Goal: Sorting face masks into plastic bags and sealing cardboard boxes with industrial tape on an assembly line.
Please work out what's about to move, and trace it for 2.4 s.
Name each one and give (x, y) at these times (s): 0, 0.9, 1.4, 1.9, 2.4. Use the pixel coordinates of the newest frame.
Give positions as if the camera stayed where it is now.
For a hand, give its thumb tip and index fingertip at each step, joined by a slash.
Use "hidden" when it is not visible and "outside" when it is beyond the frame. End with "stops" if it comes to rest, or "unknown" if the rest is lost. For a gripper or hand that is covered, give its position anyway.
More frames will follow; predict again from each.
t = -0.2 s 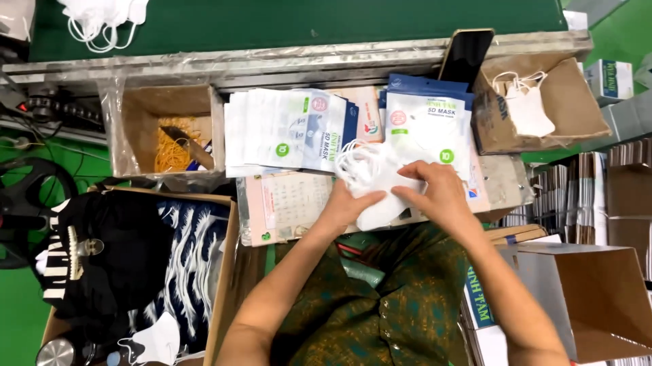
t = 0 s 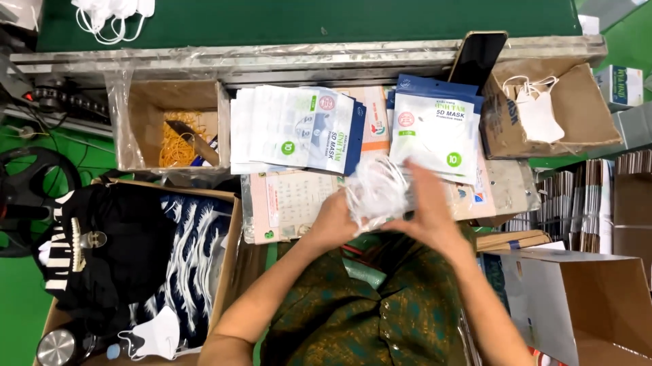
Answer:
stack of white face masks: (379, 193) (463, 181) (412, 154) hidden hidden
blue and white plastic mask bag: (333, 132) (335, 146) (358, 160) (418, 179) (421, 180)
left hand: (376, 220)/(376, 196) (359, 164)/(360, 153) (354, 150)/(354, 137) (415, 197)/(410, 158) (419, 200)/(416, 173)
right hand: (384, 213)/(397, 173) (436, 196)/(455, 172) (389, 171)/(398, 153) (428, 188)/(429, 189) (431, 192)/(426, 184)

